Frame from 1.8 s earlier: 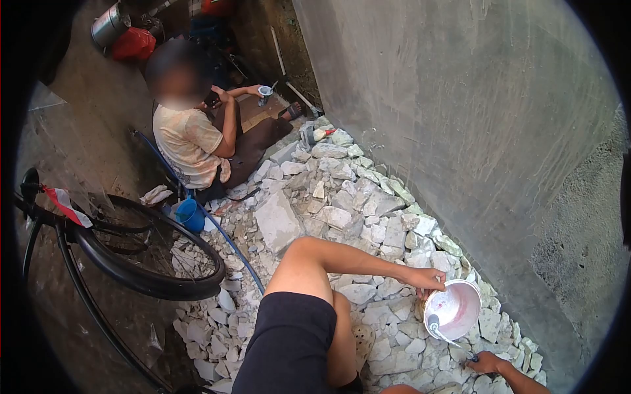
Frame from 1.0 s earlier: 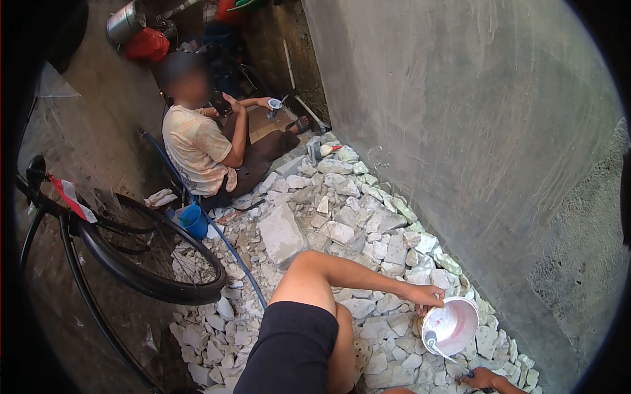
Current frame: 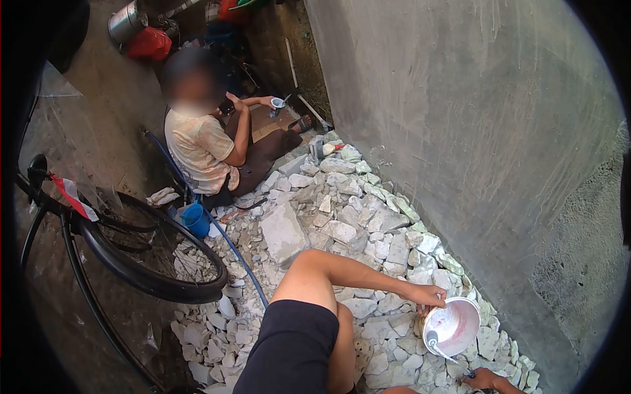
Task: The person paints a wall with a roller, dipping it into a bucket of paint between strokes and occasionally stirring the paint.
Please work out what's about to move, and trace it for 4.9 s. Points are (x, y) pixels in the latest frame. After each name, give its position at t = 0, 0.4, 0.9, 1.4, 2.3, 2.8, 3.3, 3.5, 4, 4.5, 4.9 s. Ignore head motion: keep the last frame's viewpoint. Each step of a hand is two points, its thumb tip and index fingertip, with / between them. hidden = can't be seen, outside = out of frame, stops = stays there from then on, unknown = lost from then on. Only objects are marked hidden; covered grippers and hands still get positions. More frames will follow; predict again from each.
white plastic paint bucket: (451, 327) (451, 327) (452, 327) (474, 286) hidden hidden hidden hidden hidden hidden hidden
paint roller with black handle: (448, 359) (447, 358) (445, 359) (475, 327) hidden hidden hidden hidden hidden hidden hidden
right hand: (460, 378)/(466, 382) (461, 381)/(469, 383) (462, 382)/(471, 382) (508, 351)/(509, 350) unknown

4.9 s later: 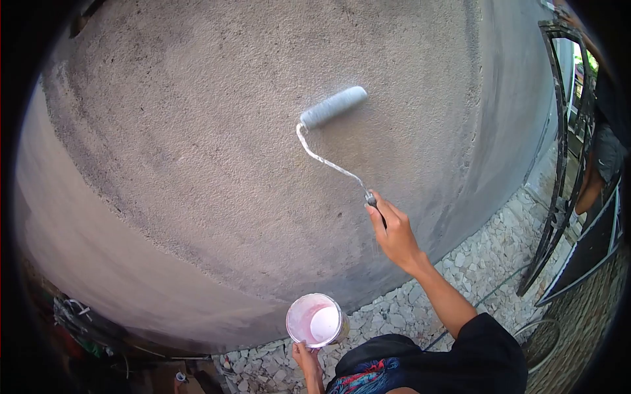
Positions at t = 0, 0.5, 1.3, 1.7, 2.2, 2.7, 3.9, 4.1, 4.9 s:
white plastic paint bucket: (315, 320) (303, 332) (299, 333) (288, 347) (280, 359) (267, 371) (244, 370) (246, 369) outside
paint roller with black handle: (327, 163) (280, 92) (225, 81) (274, 165) (157, 110) (226, 198) (144, 187) (99, 170) (133, 233)
left hand: (301, 341)/(303, 339) (291, 353)/(293, 349) (290, 355)/(290, 351) (281, 369)/(281, 365) (274, 380)/(274, 376) (265, 390)/(265, 387) (240, 390)/(240, 385) (241, 389)/(242, 384) outside
right hand: (371, 212)/(373, 194) (328, 158)/(330, 142) (286, 140)/(290, 128) (330, 209)/(331, 188) (212, 149)/(220, 131) (267, 238)/(269, 221) (180, 224)/(202, 226) (126, 204)/(150, 207) (155, 262)/(172, 267)

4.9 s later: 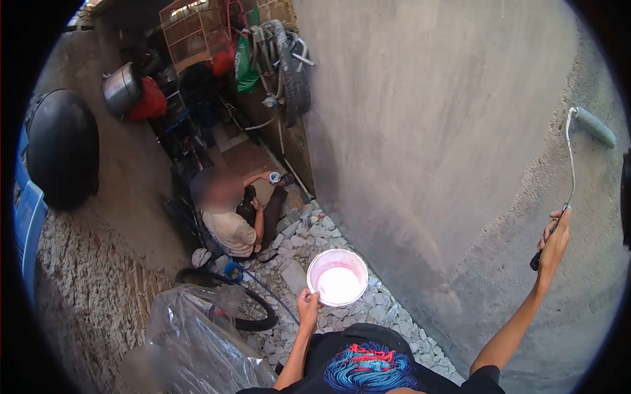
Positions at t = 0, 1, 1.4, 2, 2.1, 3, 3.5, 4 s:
white plastic paint bucket: (337, 278) (343, 292) (341, 298) (344, 302) (343, 303) (335, 290) (331, 292) (328, 283)
paint roller with black handle: (573, 172) (559, 154) (556, 154) (568, 141) (579, 118) (555, 126) (530, 165) (552, 148)
left hand: (316, 292)/(317, 292) (322, 307)/(323, 309) (325, 311)/(325, 316) (324, 313)/(325, 318) (324, 313)/(325, 317) (315, 300)/(312, 293) (310, 301)/(308, 294) (307, 291)/(307, 285)
right hand: (565, 212)/(550, 221) (549, 189)/(532, 200) (545, 193)/(528, 204) (559, 168)/(543, 180) (572, 145)/(554, 156) (550, 168)/(530, 186) (521, 206)/(500, 221) (540, 187)/(517, 198)

